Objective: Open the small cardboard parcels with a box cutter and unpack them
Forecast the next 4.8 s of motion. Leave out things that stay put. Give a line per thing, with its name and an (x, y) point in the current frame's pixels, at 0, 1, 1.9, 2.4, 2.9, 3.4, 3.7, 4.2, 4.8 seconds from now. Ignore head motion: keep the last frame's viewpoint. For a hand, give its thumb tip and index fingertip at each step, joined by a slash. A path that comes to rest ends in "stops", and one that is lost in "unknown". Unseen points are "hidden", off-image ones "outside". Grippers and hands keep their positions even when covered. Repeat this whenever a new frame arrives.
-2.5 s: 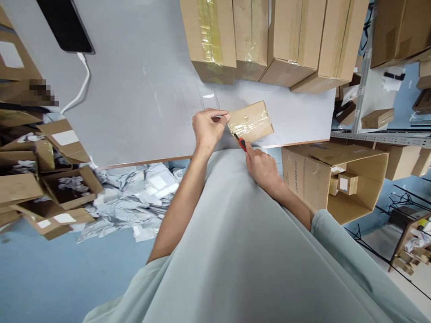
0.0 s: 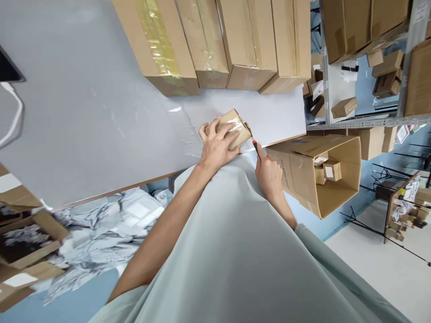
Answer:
small cardboard parcel: (230, 131) (221, 136) (217, 139) (216, 137) (224, 137) (220, 136) (199, 138) (179, 134) (193, 138)
red and black box cutter: (257, 149) (257, 128) (260, 131) stops
left hand: (239, 147)/(243, 134) (204, 146)/(198, 126) (190, 149)/(193, 133) (193, 142)/(191, 131) (198, 149)/(200, 130) (195, 145)/(193, 130) (168, 141)/(168, 133) (159, 151)/(160, 144) (180, 138)/(159, 128)
right hand: (261, 159)/(260, 143) (239, 124)/(239, 122) (238, 134)/(236, 133) (239, 134)/(235, 132) (252, 127)/(247, 130) (248, 125)/(242, 128) (237, 130)/(237, 130) (210, 132)/(209, 130) (220, 140)/(221, 137)

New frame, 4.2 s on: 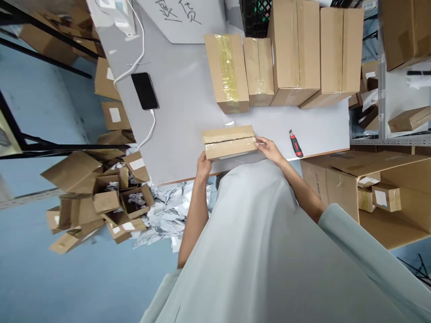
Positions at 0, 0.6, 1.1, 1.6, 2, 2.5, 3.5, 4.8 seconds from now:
small cardboard parcel: (230, 142) (239, 145) (230, 146) (217, 148) (223, 147) (231, 149) (240, 147) (241, 149)
left hand: (215, 154)/(216, 149) (230, 145)/(218, 137) (212, 148)/(201, 140) (195, 148)/(191, 142) (198, 149)/(194, 142) (209, 147)/(204, 140) (226, 147)/(218, 146) (234, 167)/(225, 156)
right hand: (252, 142)/(251, 139) (259, 149)/(260, 146) (252, 146)/(251, 143) (233, 149)/(231, 146) (247, 147)/(243, 146) (254, 149)/(254, 146) (261, 146)/(261, 138) (251, 133)/(258, 130)

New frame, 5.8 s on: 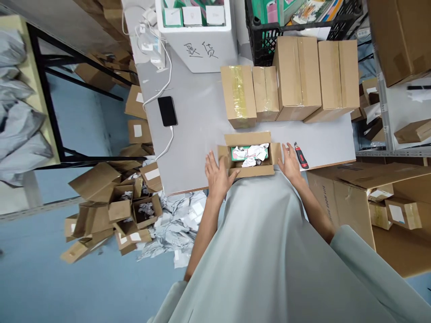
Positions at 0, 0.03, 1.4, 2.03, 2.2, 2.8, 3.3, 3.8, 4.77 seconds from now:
crumpled white packing paper: (255, 155) (255, 155) (255, 157) (211, 155) (202, 159) (203, 154) (207, 159) stops
green and pink product box: (239, 153) (239, 153) (239, 153) (239, 153) (239, 153) (239, 153) (251, 153) (252, 156) (243, 141)
left hand: (238, 169)/(225, 156) (237, 170)/(222, 156) (252, 158)/(257, 158) (205, 161)/(209, 158) (197, 164)/(200, 162) (202, 160)/(193, 148) (242, 160)/(245, 149) (241, 163)/(244, 152) (233, 153)/(223, 130)
right hand: (281, 159)/(280, 145) (281, 159)/(280, 147) (259, 156)/(257, 154) (214, 156)/(203, 153) (201, 158)/(197, 159) (213, 154)/(210, 151) (263, 156)/(261, 147) (265, 156)/(261, 151) (263, 149)/(256, 128)

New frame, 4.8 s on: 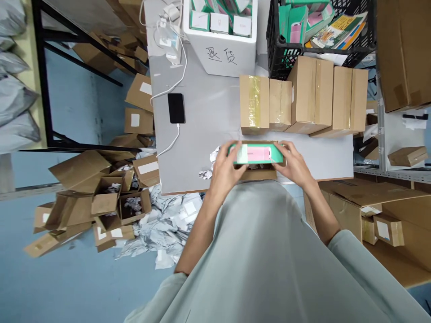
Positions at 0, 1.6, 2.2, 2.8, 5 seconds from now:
small cardboard parcel: (259, 171) (259, 171) (259, 171) (256, 162) (163, 178)
crumpled white packing paper: (211, 164) (211, 161) (196, 169) (174, 174) (174, 174)
green and pink product box: (259, 153) (259, 112) (259, 112) (259, 112) (258, 118)
right hand: (275, 162)/(271, 142) (209, 162)/(211, 154) (207, 166)/(198, 160) (268, 170)/(267, 158) (263, 125)/(273, 105)

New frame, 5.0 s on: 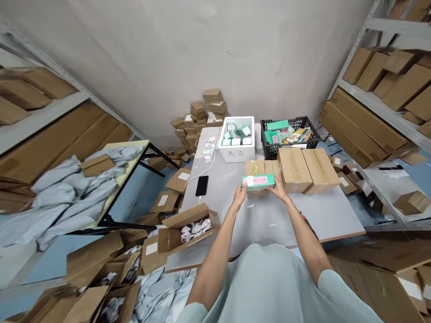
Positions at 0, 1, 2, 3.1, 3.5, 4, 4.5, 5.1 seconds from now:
left hand: (249, 178)/(249, 180) (250, 203)/(256, 196) (255, 207)/(247, 195) (249, 205)/(250, 195) (255, 205)/(249, 194) (253, 207)/(248, 194) (264, 208)/(247, 193) (244, 200)/(248, 194)
right hand: (262, 185)/(268, 172) (265, 163)/(263, 150) (258, 170)/(263, 155) (267, 167)/(259, 156) (261, 170)/(263, 155) (266, 170)/(261, 157) (259, 172)/(264, 161) (261, 173)/(262, 159)

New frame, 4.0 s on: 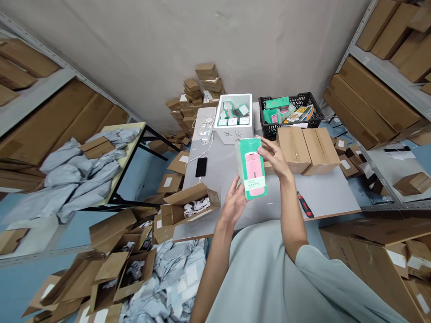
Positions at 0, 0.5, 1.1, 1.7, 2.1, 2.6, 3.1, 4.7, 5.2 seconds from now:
green and pink product box: (252, 168) (251, 164) (248, 163) (242, 155) (236, 121) (232, 108) stops
left hand: (244, 185)/(241, 173) (256, 187)/(239, 172) (235, 178)/(241, 173) (231, 155)/(231, 152) (220, 117)/(221, 116) (230, 142)/(231, 142) (245, 187)/(245, 191) unknown
right hand: (257, 147)/(254, 134) (251, 151)/(257, 140) (254, 151)/(256, 138) (241, 156)/(244, 149) (229, 118)/(233, 117) (237, 136)/(238, 140) (251, 184)/(251, 186) outside/(34, 260) (153, 256)/(168, 253)

